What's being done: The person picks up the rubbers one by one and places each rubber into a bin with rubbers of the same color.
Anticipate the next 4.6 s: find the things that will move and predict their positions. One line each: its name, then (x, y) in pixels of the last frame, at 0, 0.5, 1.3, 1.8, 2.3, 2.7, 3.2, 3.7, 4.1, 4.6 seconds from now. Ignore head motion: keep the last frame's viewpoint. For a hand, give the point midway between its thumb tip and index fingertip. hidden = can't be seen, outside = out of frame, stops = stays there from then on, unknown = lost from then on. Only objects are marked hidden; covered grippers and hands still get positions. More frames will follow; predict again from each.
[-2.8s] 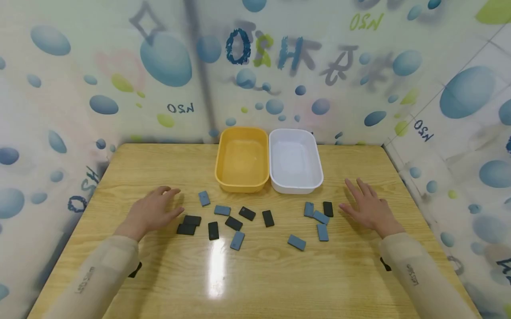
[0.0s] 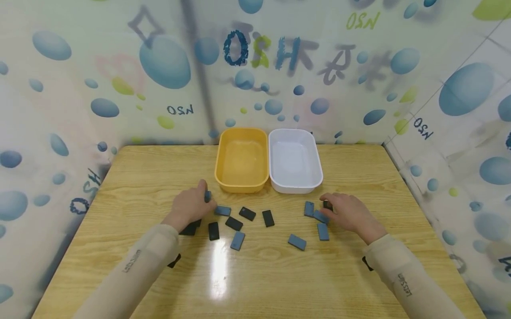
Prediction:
blue rectangular rubber: (208, 196) (208, 189) (228, 168) (233, 168) hidden hidden hidden (230, 179) stops
left hand: (204, 198) (206, 192) (225, 172) (229, 171) (228, 179) (227, 177) (227, 175) (226, 164) (219, 168) (215, 181)
right hand: (317, 206) (324, 204) (330, 200) (337, 201) (338, 202) (337, 203) (337, 204) (335, 203) stops

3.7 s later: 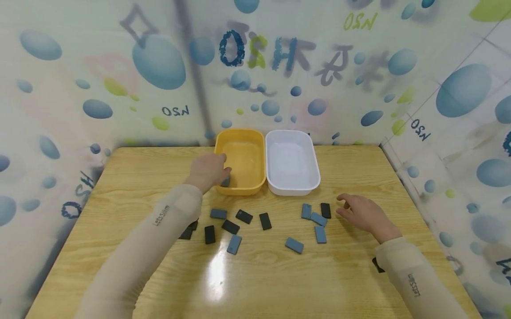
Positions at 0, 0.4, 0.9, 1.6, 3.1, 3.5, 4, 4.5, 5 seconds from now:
black rectangular rubber: (326, 210) (326, 210) (326, 210) (326, 210) (323, 206) (325, 203) (330, 203) (330, 201) (323, 191)
left hand: (223, 166) (215, 170) (211, 183) (207, 204) (208, 209) (209, 208) (211, 207) stops
right hand: (333, 205) (333, 205) (330, 206) (325, 207) (320, 206) (321, 204) (325, 204) (326, 202) (321, 193)

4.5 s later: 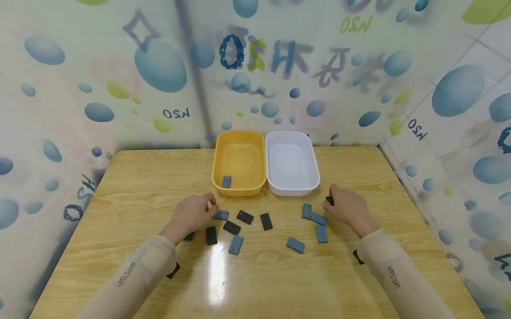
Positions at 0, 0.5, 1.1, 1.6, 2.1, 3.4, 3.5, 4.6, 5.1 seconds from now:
black rectangular rubber: (330, 200) (323, 190) (307, 178) (290, 172) (279, 174) (276, 177) stops
right hand: (326, 201) (321, 193) (306, 181) (288, 174) (275, 176) (271, 179) (271, 179) (280, 174) (290, 181)

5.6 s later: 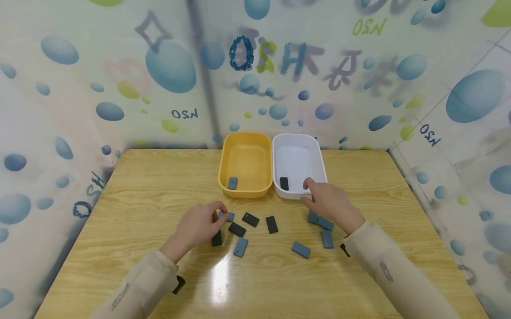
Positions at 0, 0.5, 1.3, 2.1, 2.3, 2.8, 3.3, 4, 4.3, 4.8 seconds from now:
black rectangular rubber: (271, 224) (271, 224) (271, 224) (269, 222) (270, 222) (272, 221) (277, 217) (291, 207) (299, 196) (306, 180)
left hand: (223, 217) (228, 224) (225, 227) (224, 227) (224, 227) (224, 226) (225, 226) (225, 225) (227, 224) (231, 223)
right hand: (299, 196) (296, 209) (269, 220) (263, 225) (263, 225) (266, 223) (270, 220) (284, 209) (293, 197) (302, 182)

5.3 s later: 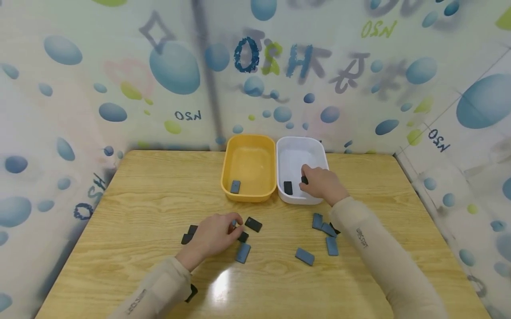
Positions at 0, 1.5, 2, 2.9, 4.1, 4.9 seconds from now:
left hand: (238, 228) (242, 230) (241, 231) (237, 229) (219, 220) (224, 221)
right hand: (299, 183) (292, 186) (292, 186) (303, 185) (291, 225) (290, 227)

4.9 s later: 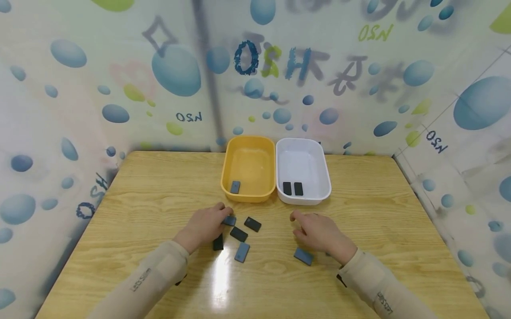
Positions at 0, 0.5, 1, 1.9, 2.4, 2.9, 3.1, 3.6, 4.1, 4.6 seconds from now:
blue rectangular rubber: (229, 221) (229, 219) (229, 218) (232, 217) (236, 215) (239, 205) (240, 198) (242, 181) (245, 177) (249, 183)
left hand: (224, 221) (224, 221) (222, 221) (229, 218) (233, 217) (239, 205) (241, 198) (243, 181) (244, 180) (247, 189)

